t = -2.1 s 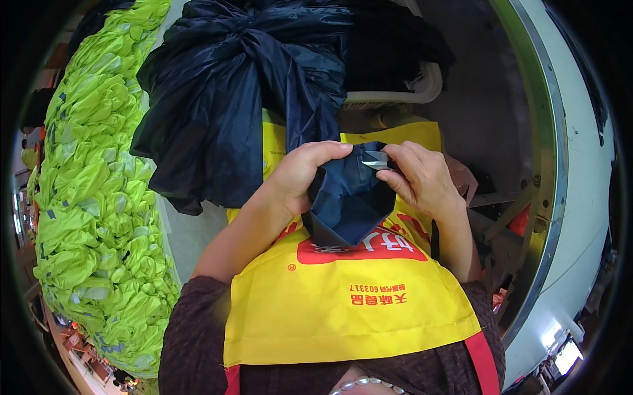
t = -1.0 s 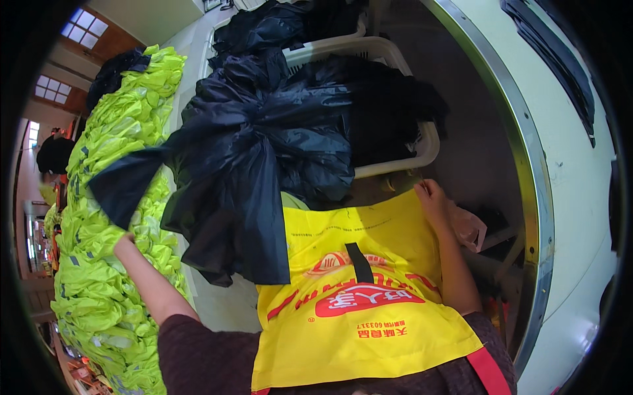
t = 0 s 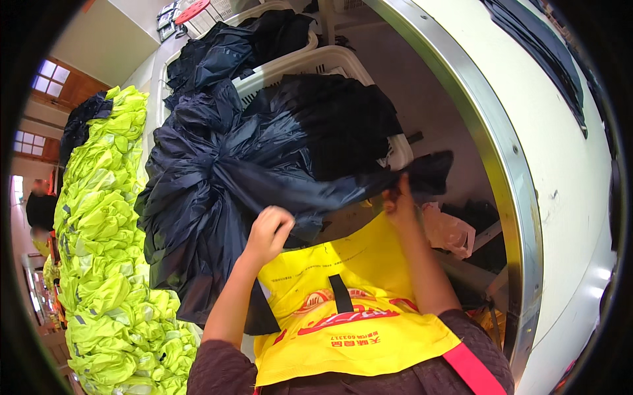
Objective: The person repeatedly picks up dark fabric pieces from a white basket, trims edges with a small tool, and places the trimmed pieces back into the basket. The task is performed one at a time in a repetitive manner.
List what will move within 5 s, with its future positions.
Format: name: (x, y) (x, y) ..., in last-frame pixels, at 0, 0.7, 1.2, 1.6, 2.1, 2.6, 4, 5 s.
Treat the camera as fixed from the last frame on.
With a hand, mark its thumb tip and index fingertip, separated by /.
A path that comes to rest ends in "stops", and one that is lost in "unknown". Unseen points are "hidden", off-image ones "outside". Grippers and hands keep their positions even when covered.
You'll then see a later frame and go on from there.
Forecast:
small metal thread snips: (389, 195) (344, 265) (447, 237) (452, 276) (441, 262) (410, 245) (412, 268) (405, 299)
dark navy fabric piece: (331, 192) (340, 199) (364, 294) (356, 315) (370, 318) (370, 300) (342, 314) (342, 341)
left hand: (290, 223)/(288, 222) (303, 254)/(297, 243) (326, 316)/(320, 303) (317, 322)/(308, 317) (337, 364)/(339, 327) (332, 292)/(332, 291) (278, 282)/(273, 300) (264, 329)/(297, 295)
right hand: (397, 180)/(391, 180) (341, 268)/(342, 254) (421, 248)/(416, 237) (434, 302)/(426, 268) (418, 271)/(418, 262) (394, 266)/(393, 258) (395, 282)/(395, 283) (375, 315)/(374, 293)

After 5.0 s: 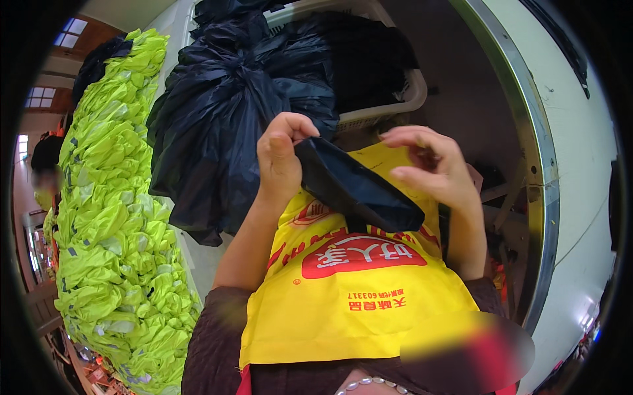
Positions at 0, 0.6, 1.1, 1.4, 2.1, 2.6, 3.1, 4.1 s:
small metal thread snips: (423, 156) (406, 142) (423, 181) (411, 165) (409, 157) (388, 165) (432, 110) (418, 139)
dark navy fabric piece: (356, 188) (345, 147) (353, 189) (355, 199) (360, 197) (355, 204) (183, 136) hidden
left hand: (273, 138)/(312, 132) (391, 201)/(363, 155) (320, 219)/(310, 210) (320, 202)/(316, 180) (341, 173)/(340, 173) (352, 180)/(352, 182) (110, 155)/(116, 145) (274, 39)/(268, 39)
right hand: (392, 172)/(392, 149) (375, 135)/(376, 130) (406, 168)/(399, 156) (394, 185)/(391, 179) (385, 168)/(384, 166) (361, 179)/(363, 168) (409, 114)/(409, 120) (411, 136)/(414, 133)

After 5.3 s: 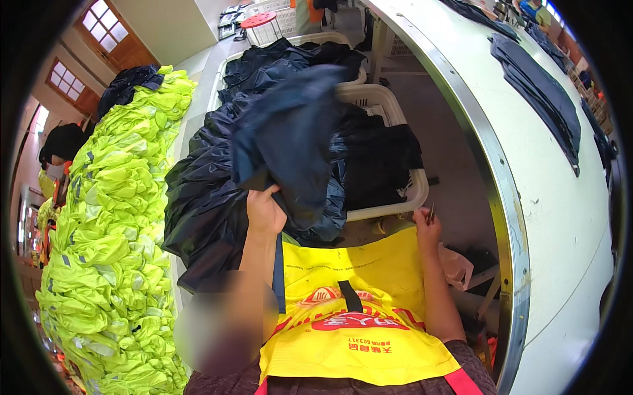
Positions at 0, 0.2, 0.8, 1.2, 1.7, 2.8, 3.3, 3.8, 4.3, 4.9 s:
small metal thread snips: (431, 215) (472, 216) (404, 234) (413, 248) (396, 260) (388, 265) (388, 264) (376, 277) (400, 290) (395, 266)
dark navy fabric piece: (287, 138) (350, 213) (354, 247) (360, 273) (371, 277) (369, 281) (372, 281) (381, 271) (387, 265) (386, 273)
left hand: (272, 179)/(269, 157) (282, 197)/(299, 191) (330, 246)/(335, 199) (357, 244)/(365, 251) (364, 245)/(375, 252) (364, 244)/(379, 252) (364, 247)/(378, 254) (376, 250)/(381, 260) (381, 250)/(383, 261) (380, 245)/(388, 253)
right hand: (419, 211)/(417, 213) (448, 205)/(447, 194) (379, 243)/(375, 240) (383, 269)/(388, 247) (385, 256)/(391, 249) (395, 274)/(394, 253) (395, 274)/(395, 257) (386, 270)/(395, 272) (395, 292)/(397, 283) (401, 275)/(403, 256)

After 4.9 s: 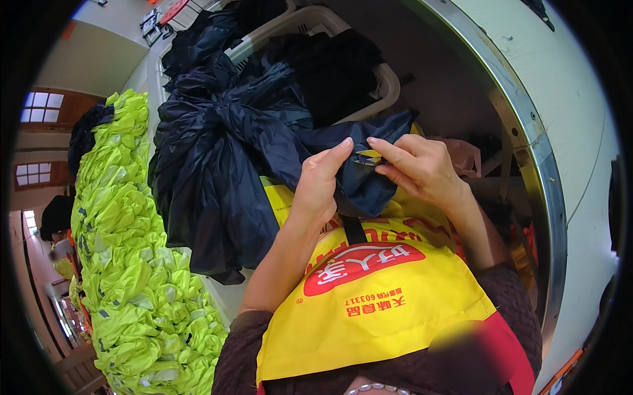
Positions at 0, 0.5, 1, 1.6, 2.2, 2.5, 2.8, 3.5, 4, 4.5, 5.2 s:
small metal thread snips: (371, 158) (408, 144) (405, 115) (392, 130) (400, 127) (390, 118) (391, 105) (370, 97) (408, 85) (442, 107) (375, 129)
dark navy fabric piece: (364, 170) (364, 161) (109, 200) hidden hidden hidden hidden hidden hidden hidden hidden
dark navy fabric piece: hidden hidden hidden (280, 68) (306, 58) (327, 140) (345, 127) (348, 161) (353, 137) (337, 153) (340, 206)
left hand: (344, 141)/(360, 148) (347, 142)/(363, 152) (86, 251)/(85, 238) (281, 82)/(278, 78) (265, 83)/(266, 85) (272, 196)/(270, 193) (331, 139)/(314, 113) (273, 193)/(276, 184) (315, 153)/(297, 123) (279, 136)/(280, 127) (283, 174)/(297, 173)
right hand: (384, 167)/(375, 143) (387, 151)/(385, 122) (394, 118)/(393, 109) (395, 136)/(396, 130) (398, 129)/(398, 123) (385, 107)/(390, 108) (373, 106)/(379, 106) (375, 105)/(362, 106) (378, 115)/(364, 91) (429, 121)/(423, 114) (357, 146)/(356, 156)

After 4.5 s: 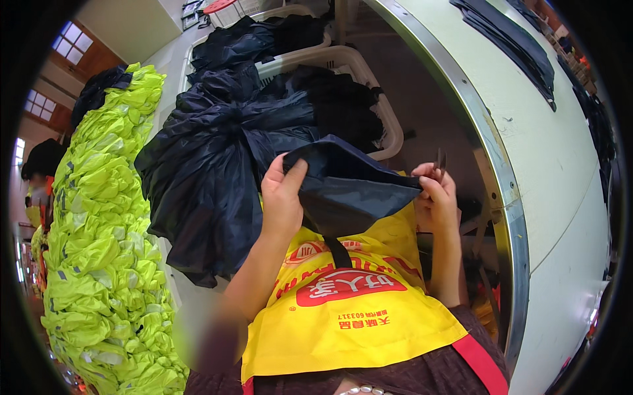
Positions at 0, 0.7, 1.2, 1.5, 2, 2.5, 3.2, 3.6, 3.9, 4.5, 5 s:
small metal thread snips: (439, 166) (383, 173) (354, 213) (353, 216) (394, 189) (361, 207) (384, 195) (414, 150) (366, 213) (400, 183) (349, 203)
dark navy fabric piece: (346, 186) (339, 231) (340, 244) (339, 246) (350, 240) (351, 242) (356, 241) (361, 237) (354, 241) (336, 225) (335, 235)
left hand: (302, 159)/(305, 152) (298, 192)/(308, 194) (321, 202)/(332, 207) (327, 199)/(339, 205) (329, 197)/(337, 203) (332, 195)/(344, 202) (337, 197)/(350, 206) (335, 201)/(348, 209) (334, 202)/(347, 210) (303, 186)/(315, 191) (315, 197)/(328, 202)
right hand: (426, 176)/(423, 169) (365, 184)/(362, 192) (349, 212)/(346, 195) (348, 210)/(343, 202) (370, 212)/(370, 196) (368, 218)/(367, 191) (365, 206)/(370, 187) (394, 161)/(391, 167) (366, 213)/(360, 202) (375, 190)/(376, 189) (348, 216)/(360, 200)

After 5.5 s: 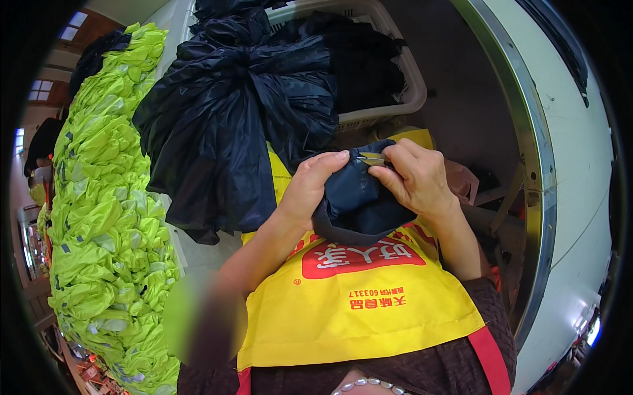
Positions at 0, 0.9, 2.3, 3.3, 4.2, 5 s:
small metal thread snips: (374, 159) (457, 260) (396, 155) (415, 150) (389, 125) (358, 159)
dark navy fabric piece: hidden hidden (333, 162) (314, 159) (334, 168) (331, 179)
left hand: (342, 151)/(356, 159) (169, 126)/(175, 120) (366, 230)/(359, 205) (251, 195)/(227, 189) (317, 138)/(325, 138) (344, 137)/(350, 148)
right hand: (375, 172)/(386, 160) (447, 299)/(432, 312) (371, 164)/(356, 145) (386, 147)/(383, 131) (373, 131)/(366, 137) (361, 156)/(364, 145)

